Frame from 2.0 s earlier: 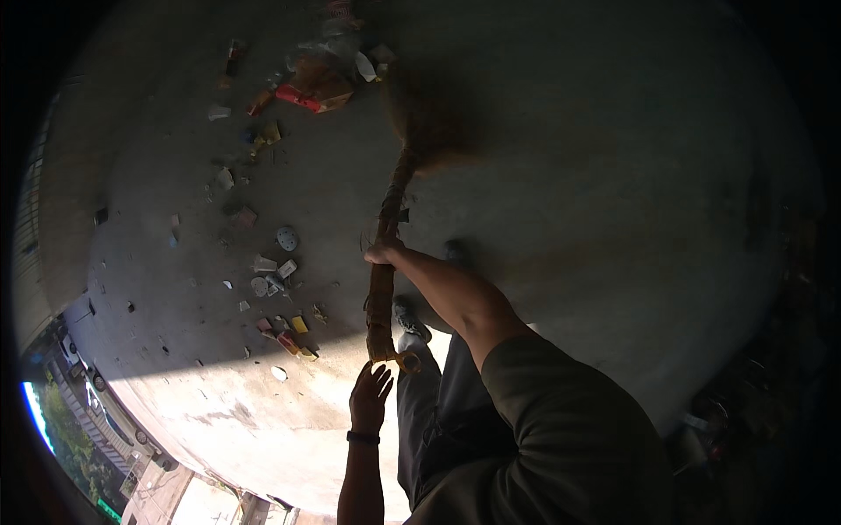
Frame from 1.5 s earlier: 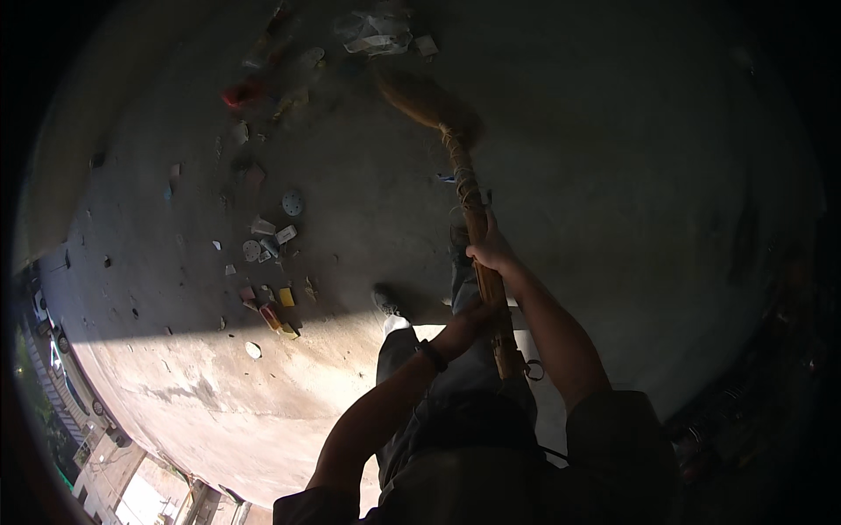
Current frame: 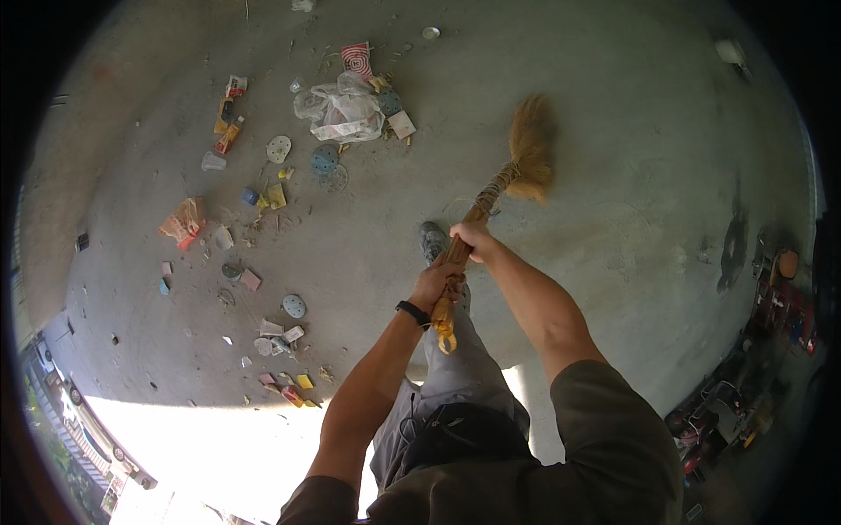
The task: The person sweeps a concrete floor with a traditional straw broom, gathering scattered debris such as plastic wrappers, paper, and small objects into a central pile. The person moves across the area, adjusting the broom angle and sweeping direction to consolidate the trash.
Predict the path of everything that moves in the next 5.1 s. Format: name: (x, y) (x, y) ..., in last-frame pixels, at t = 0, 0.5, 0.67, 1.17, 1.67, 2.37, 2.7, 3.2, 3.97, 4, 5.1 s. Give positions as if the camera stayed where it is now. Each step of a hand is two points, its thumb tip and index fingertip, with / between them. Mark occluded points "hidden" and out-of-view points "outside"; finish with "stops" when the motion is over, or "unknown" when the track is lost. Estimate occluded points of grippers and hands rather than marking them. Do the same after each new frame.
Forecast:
straw broom: (493, 197) (277, 213) (269, 214) (416, 193) (229, 270) (492, 45) (393, 46) (300, 26) (246, 101) (242, 97) (293, 61)
clear plastic bag: (339, 109) (239, 93) (236, 84) (241, 91) (241, 91) (241, 91) (241, 91) (204, 79) (181, 64) (181, 64) (170, 120)
red and white spiral-patterned wrapper: (356, 59) (356, 59) (356, 59) (356, 59) (356, 59) (356, 59) (356, 59) (250, 100) hidden hidden (228, 168)
small red and white carton: (236, 87) (219, 75) (208, 69) (221, 76) (228, 80) (228, 80) (228, 80) outside (213, 92) stops
yellow and black package: (223, 118) (205, 105) (199, 101) (209, 119) stops
small round metal lid: (431, 33) (431, 33) (431, 33) (431, 33) (431, 33) (431, 33) (404, 40) hidden hidden hidden hidden
left hand: (461, 270)/(462, 258) (319, 304)/(316, 297) (352, 300)/(350, 291) (410, 273)/(414, 279) (279, 373)/(281, 364) (497, 96)/(499, 100) (384, 87)/(386, 88) (341, 51)/(340, 56) (290, 128)/(285, 130) (288, 125)/(284, 128) (284, 143)/(290, 135)
right hand: (449, 234)/(454, 238) (287, 284)/(295, 254) (310, 276)/(318, 222) (405, 237)/(413, 240) (260, 321)/(277, 268) (484, 83)/(500, 79) (371, 97)/(392, 90) (307, 85)/(335, 63) (250, 156)/(278, 140) (250, 154)/(280, 134) (289, 130)/(325, 95)

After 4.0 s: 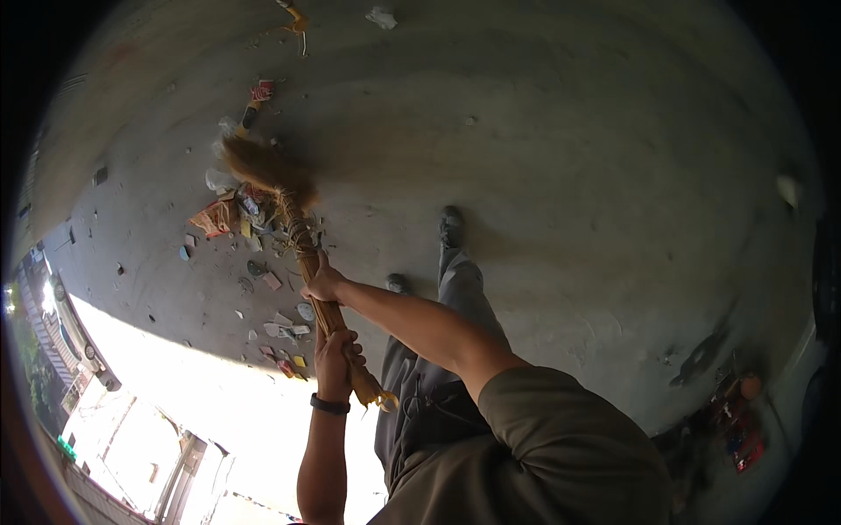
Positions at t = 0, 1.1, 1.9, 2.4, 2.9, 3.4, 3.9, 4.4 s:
straw broom: (298, 234) (351, 219) (301, 79) (334, 26) (219, 93) (300, 87) outside (335, 24)
clear plastic bag: (222, 139) (211, 153) (223, 138) stops
crumpled white plastic wrapper: (381, 17) (381, 17) (290, 30) (189, 57) (220, 64) (235, 97) stops
left hand: (350, 337)/(344, 323) (344, 338)/(346, 317) (289, 152)/(297, 152) (315, 104)/(325, 98) (205, 165)/(213, 158) (211, 209)/(231, 181) (482, 53)/(481, 26) (318, 168)/(298, 121)
right hand: (308, 296)/(329, 251) (340, 270)/(376, 229) (290, 151)/(319, 125) (336, 96)/(366, 67) (223, 153)/(239, 123) (243, 169)/(281, 156) (501, 24)/(510, 26) (308, 109)/(338, 92)

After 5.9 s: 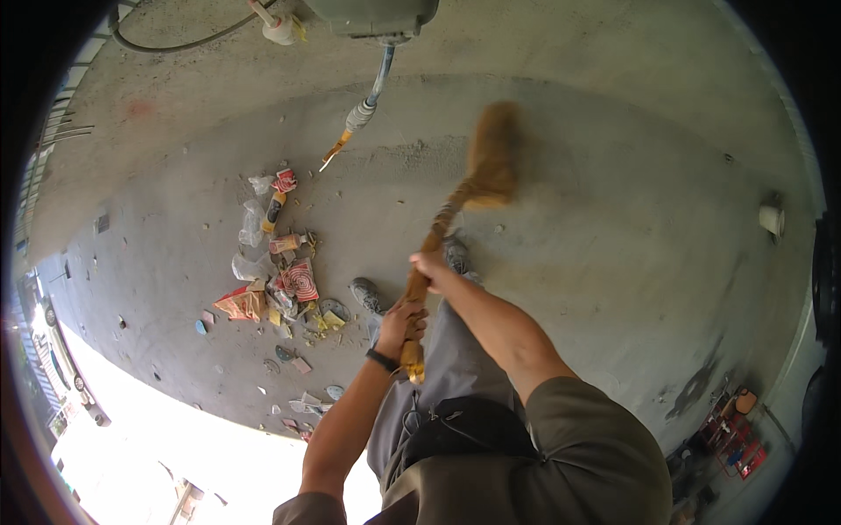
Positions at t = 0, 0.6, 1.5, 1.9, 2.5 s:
straw broom: (447, 219) (444, 286) (503, 330) (402, 326) (432, 323)
small red and white carton: (285, 180) (285, 180) (218, 209) (214, 201) (214, 201)
crumpled white plastic wrapper: (260, 184) (260, 184) (207, 189) (187, 172) (187, 172)
left hand: (418, 304)/(421, 299) (400, 380)/(406, 370) (465, 415)/(468, 401) (408, 418)/(406, 410) (424, 389)/(423, 379)
right hand: (412, 258)/(416, 260) (413, 320)/(429, 306) (461, 354)/(474, 339) (376, 364)/(381, 356) (414, 344)/(419, 343)

